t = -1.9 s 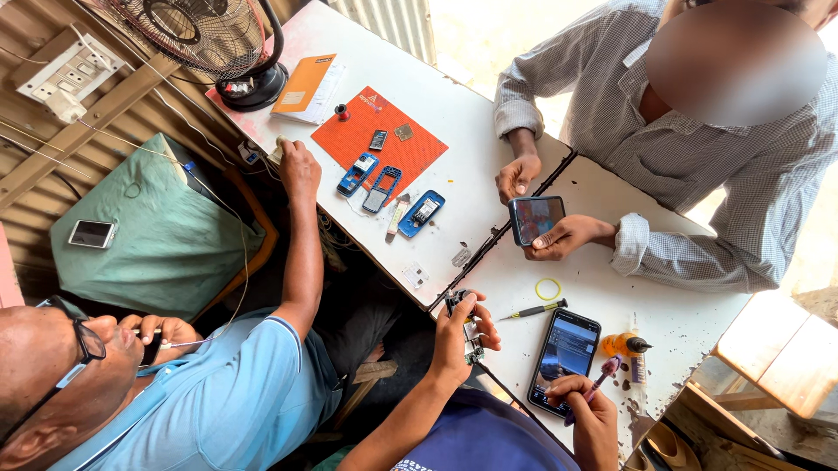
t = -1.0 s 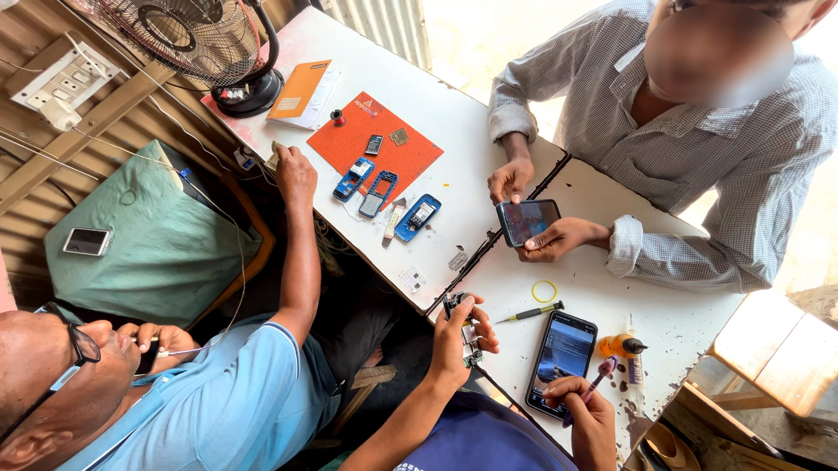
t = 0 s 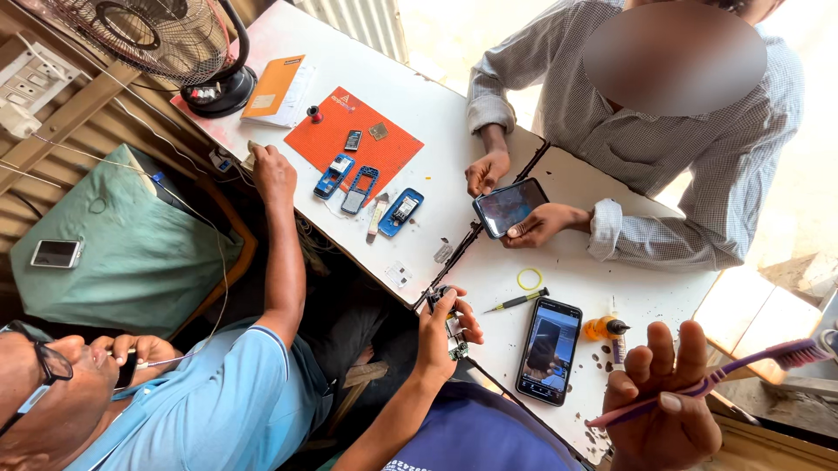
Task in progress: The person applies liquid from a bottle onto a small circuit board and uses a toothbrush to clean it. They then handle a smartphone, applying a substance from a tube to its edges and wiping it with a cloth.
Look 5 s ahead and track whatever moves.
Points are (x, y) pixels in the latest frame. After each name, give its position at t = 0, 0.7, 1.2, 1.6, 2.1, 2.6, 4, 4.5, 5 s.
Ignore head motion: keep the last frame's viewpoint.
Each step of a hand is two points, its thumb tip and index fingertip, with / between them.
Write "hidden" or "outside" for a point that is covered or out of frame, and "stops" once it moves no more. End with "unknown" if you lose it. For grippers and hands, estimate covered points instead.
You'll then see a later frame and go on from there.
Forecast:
green phone circuit board with screen: (453, 327) (451, 329) (451, 327) (456, 319) (485, 287) stops
pink and purple toothbrush: (707, 382) (672, 397) (660, 400) (541, 323) (541, 318) (554, 332) (580, 335) (566, 336) (522, 298)
left hand: (450, 292)/(461, 293) (450, 294)/(461, 296) (450, 293)/(462, 296) (459, 292)/(465, 295) (493, 295)/(476, 265) (501, 296)/(485, 265) (573, 325)/(598, 315) (535, 309)/(553, 309) (500, 319)/(509, 303)
right hand: (664, 400)/(690, 331) (615, 380)/(641, 330) (598, 376)/(616, 333) (541, 349)/(543, 319) (538, 346)/(540, 326) (574, 368)/(573, 364) (644, 466)/(641, 460) (626, 459)/(624, 453) (557, 394)/(581, 371)

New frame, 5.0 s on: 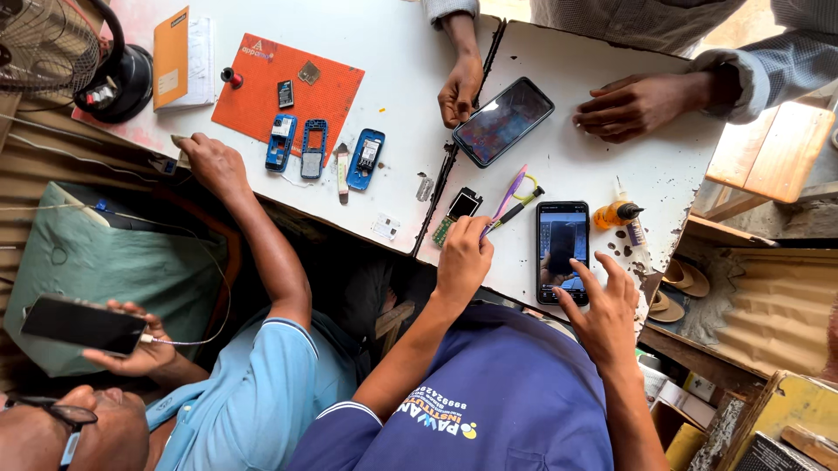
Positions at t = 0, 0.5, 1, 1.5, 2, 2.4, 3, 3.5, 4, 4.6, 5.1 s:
pink and purple toothbrush: (505, 201) (498, 194) (503, 202) (510, 177) stops
blue-edged smartphone with colorful screen: (504, 122) (504, 122) (504, 122) (481, 132) (500, 131) (544, 141) (613, 242) (650, 328) (641, 335) (503, 292) (477, 271)
yellow glue tube: hidden hidden hidden hidden hidden hidden hidden hidden (622, 455) (580, 283) (569, 253)
left hand: (483, 236)/(487, 218) (491, 231)/(482, 213) (479, 236)/(476, 225) (461, 177)/(443, 165) (481, 161)/(464, 147) (465, 166)/(456, 148) (536, 167)/(551, 161) (550, 222)/(563, 222) (543, 225)/(555, 232) (535, 248)/(544, 253) (496, 208)/(511, 214)
right hand: (559, 292)/(577, 262) (574, 281)/(590, 257) (531, 268)/(581, 233) (523, 270)/(579, 234) (534, 268)/(585, 235) (651, 377)/(670, 373) outside outside (644, 459)/(650, 451) (581, 277)/(580, 261) (587, 219)/(590, 201)

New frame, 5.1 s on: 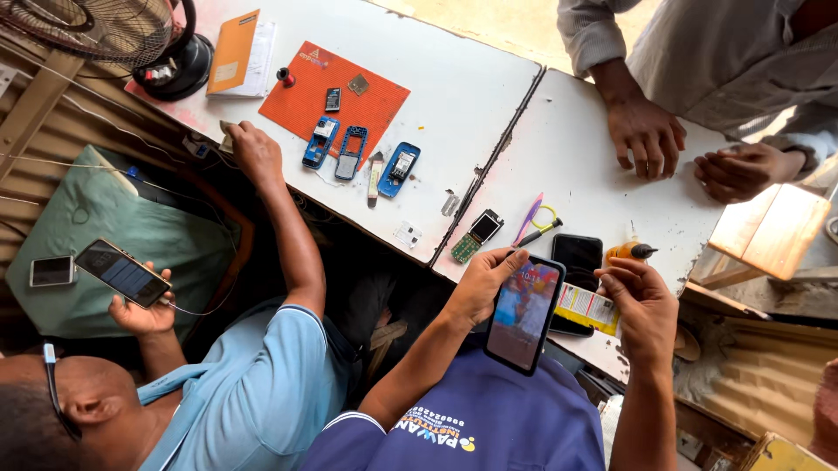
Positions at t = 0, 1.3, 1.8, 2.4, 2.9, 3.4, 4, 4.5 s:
blue-edged smartphone with colorful screen: (524, 314) (507, 176) (428, 189) stops
yellow glue tube: (584, 307) (577, 307) (558, 307) (581, 300) (573, 327) (655, 339) (667, 363) (657, 356)
small blue tube cap: hidden (566, 265) (533, 275) (507, 286) (515, 297) (518, 271) (511, 251) (511, 251)
left hand: (522, 253)/(534, 261) (482, 149)/(476, 149) (530, 281)/(541, 264) (503, 282)/(510, 276) (521, 277)/(521, 311) (536, 274)/(523, 266) (511, 225)/(507, 222) (485, 239)/(482, 240)
right hand: (606, 278)/(611, 262) (581, 309)/(580, 294) (567, 306)/(564, 289) (552, 278)/(538, 264) (539, 306)/(543, 286) (618, 310)/(616, 296) (640, 332)/(630, 313) (627, 328)/(616, 311)

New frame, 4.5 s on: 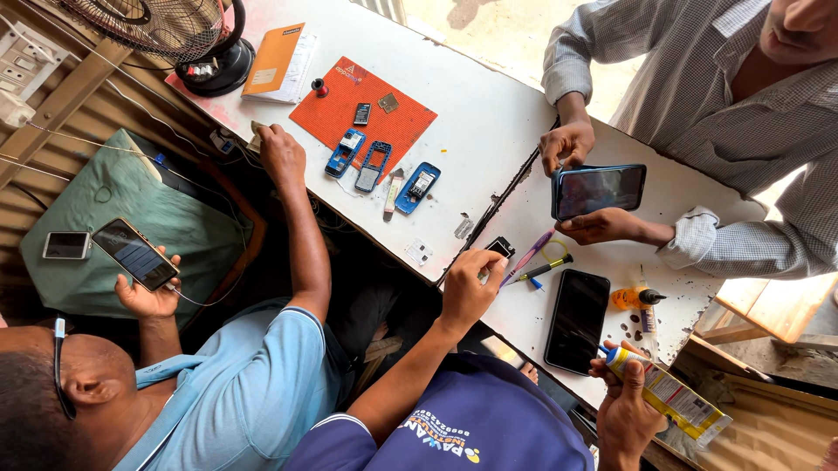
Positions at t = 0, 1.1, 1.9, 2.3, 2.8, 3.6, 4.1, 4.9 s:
blue-edged smartphone with colorful screen: (598, 191) (594, 186) (559, 196) (486, 369) (519, 368) (550, 373) (549, 374) (542, 373)
yellow glue tube: (665, 394) (665, 396) (664, 393) (691, 384) (683, 385) (701, 399) (693, 403) (683, 409)
left hand: (504, 261)/(501, 261) (567, 192)/(551, 171) (535, 186)/(522, 166) (507, 308)/(513, 290) (539, 353)/(548, 345) (574, 378)/(588, 345) stops
right hand: (637, 362)/(626, 345) (637, 364)/(625, 346) (634, 363)/(622, 345) (639, 366)/(633, 344) (626, 370)/(610, 346) (635, 373)/(629, 352) (628, 375)/(626, 346) (612, 374)/(618, 344)

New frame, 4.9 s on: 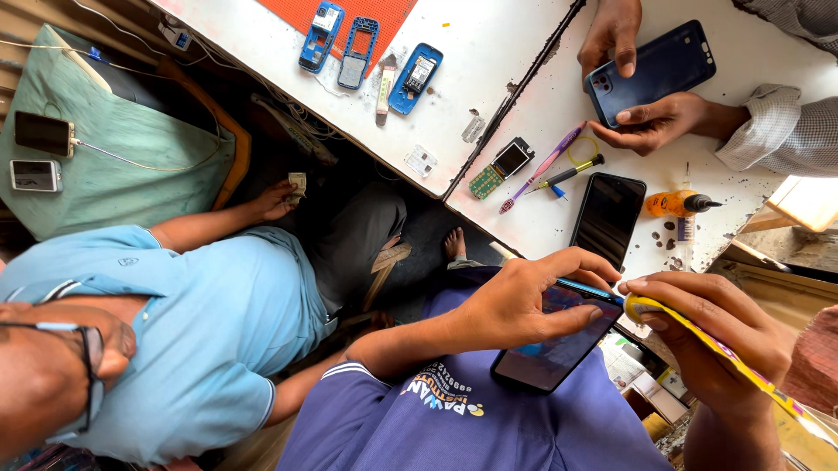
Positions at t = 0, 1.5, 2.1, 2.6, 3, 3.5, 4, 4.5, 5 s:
blue-edged smartphone with colorful screen: (558, 336) (560, 334) (559, 333) (561, 332) (561, 331) (544, 321) (537, 316) (524, 311) (509, 307)
yellow glue tube: (720, 351) (738, 349) (738, 352) (735, 349) (730, 346) (700, 347) (685, 336) (665, 312) (646, 278)
left hand: (596, 319)/(613, 273) (596, 312)/(613, 272) (594, 310)/(607, 275) (593, 310)/(606, 278) (593, 308)/(606, 276) (572, 287)/(587, 264) (560, 279)/(575, 256) (543, 271)/(557, 248) (518, 257)/(527, 234)
right hand: (635, 310)/(646, 279) (647, 307)/(656, 275) (654, 308)/(658, 279) (649, 306)/(654, 277) (646, 305)/(651, 275) (631, 299)/(633, 273) (624, 287)/(622, 263) (603, 275)/(600, 254) (590, 245)/(579, 231)

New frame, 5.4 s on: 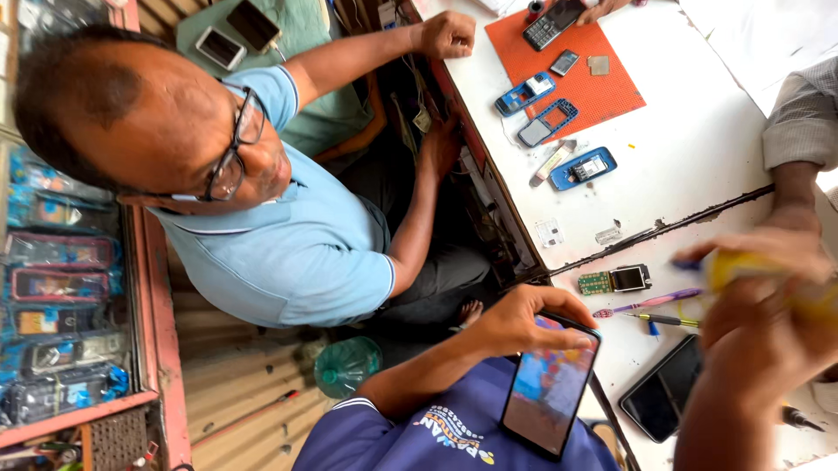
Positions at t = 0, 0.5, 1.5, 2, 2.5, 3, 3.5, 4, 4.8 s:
blue-edged smartphone with colorful screen: (550, 385) (552, 380) (554, 376) (553, 375) (550, 377) (552, 368) (550, 367) (552, 366) (534, 337)
yellow glue tube: (773, 277) (713, 404) (668, 391) (663, 391) (655, 394) (668, 363) (671, 361) (647, 337) (647, 337)
yellow rubber band: (688, 314) (688, 314) (688, 314) (688, 314) (688, 314) (688, 314) (688, 314) (688, 314) (700, 292)
left hand: (582, 346)/(591, 329) (584, 346)/(590, 326) (592, 344)/(596, 326) (591, 343)/(596, 325) (588, 342)/(595, 323) (582, 331)/(586, 316) (575, 325)/(578, 304) (579, 350)/(583, 333) (555, 318)/(555, 300)
right hand: (755, 272)/(727, 257) (655, 369)/(646, 349) (634, 356)/(634, 342) (630, 358)/(633, 344) (629, 357)/(631, 345) (660, 337)/(661, 326) (640, 360)/(673, 358) (646, 355)/(692, 357) (685, 298)/(695, 300)

